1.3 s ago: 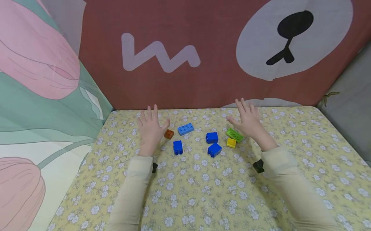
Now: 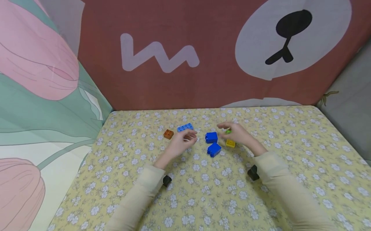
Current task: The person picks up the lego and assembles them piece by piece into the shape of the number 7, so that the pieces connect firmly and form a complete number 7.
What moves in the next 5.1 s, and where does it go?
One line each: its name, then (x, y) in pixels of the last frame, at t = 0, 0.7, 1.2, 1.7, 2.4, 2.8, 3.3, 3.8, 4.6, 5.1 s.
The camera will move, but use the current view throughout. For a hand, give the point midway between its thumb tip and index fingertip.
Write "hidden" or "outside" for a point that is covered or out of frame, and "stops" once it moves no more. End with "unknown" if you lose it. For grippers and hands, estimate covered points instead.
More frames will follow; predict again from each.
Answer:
dark blue square brick: (214, 150) (214, 150) (214, 149) (214, 148) (212, 147) (207, 144) (203, 143) (202, 142) (204, 140) (204, 140)
dark blue square brick: (211, 137) (211, 137) (215, 136) (215, 135) (217, 132) (219, 129) (216, 128) (215, 127) (216, 126) (210, 128)
left hand: (199, 137) (210, 147) (214, 150) (214, 150) (213, 148) (210, 142) (206, 139) (206, 140) (206, 136) (206, 136)

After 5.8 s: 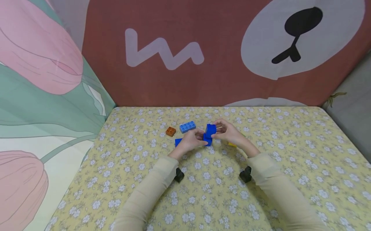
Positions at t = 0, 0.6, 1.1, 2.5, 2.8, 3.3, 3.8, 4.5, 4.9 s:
left hand: (208, 138) (208, 138) (209, 135) (209, 131) (209, 131) (209, 131) (197, 129) (182, 139) (181, 143)

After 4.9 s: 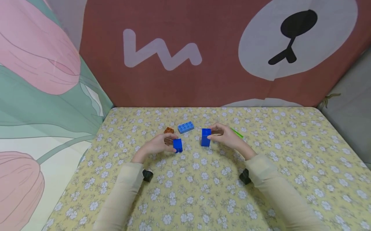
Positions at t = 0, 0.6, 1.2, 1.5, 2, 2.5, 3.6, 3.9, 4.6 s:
dark blue square brick: (178, 145) (178, 146) (181, 137) (184, 134) (188, 131) (189, 128) (205, 126) stops
left hand: (179, 144) (180, 144) (182, 134) (184, 132) (189, 129) (190, 127) (205, 125) stops

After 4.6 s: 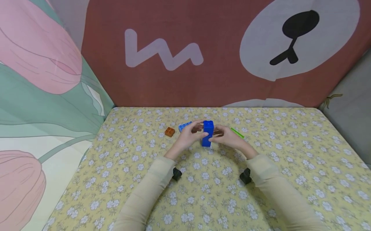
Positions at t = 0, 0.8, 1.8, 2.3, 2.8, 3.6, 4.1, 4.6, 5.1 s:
right hand: (209, 134) (211, 125) (211, 127) (211, 127) (211, 127) (211, 129) (210, 129) (210, 128) (217, 121)

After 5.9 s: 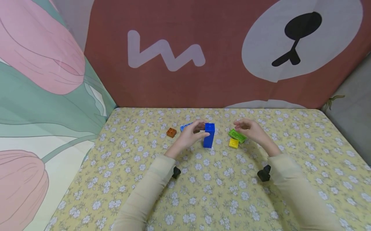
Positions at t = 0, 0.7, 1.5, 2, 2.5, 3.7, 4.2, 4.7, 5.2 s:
lime green flat brick: (237, 135) (237, 135) (237, 135) (239, 137) (240, 129) (226, 120) (217, 120) (213, 124) (208, 125)
right hand: (236, 126) (242, 133) (242, 137) (243, 136) (244, 129) (230, 121) (222, 120) (216, 124) (211, 124)

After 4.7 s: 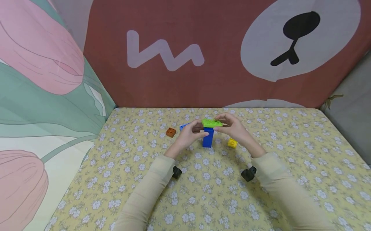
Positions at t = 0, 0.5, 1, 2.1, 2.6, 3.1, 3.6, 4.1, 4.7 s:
dark blue square brick: (207, 144) (207, 144) (207, 144) (207, 144) (207, 144) (207, 144) (207, 144) (215, 136) (242, 131)
dark blue square brick: (208, 137) (208, 137) (208, 137) (208, 137) (208, 137) (208, 137) (208, 137) (217, 130) (245, 125)
dark blue square brick: (209, 130) (209, 130) (209, 130) (209, 130) (209, 130) (209, 130) (209, 130) (219, 125) (248, 119)
lime green flat brick: (212, 123) (207, 124) (204, 124) (205, 125) (204, 125) (204, 125) (205, 125) (217, 117) (247, 111)
left hand: (209, 128) (208, 126) (205, 124) (206, 123) (207, 124) (206, 123) (206, 123) (208, 125) (222, 136)
right hand: (215, 123) (210, 124) (211, 123) (211, 125) (211, 125) (211, 125) (212, 125) (225, 117) (255, 112)

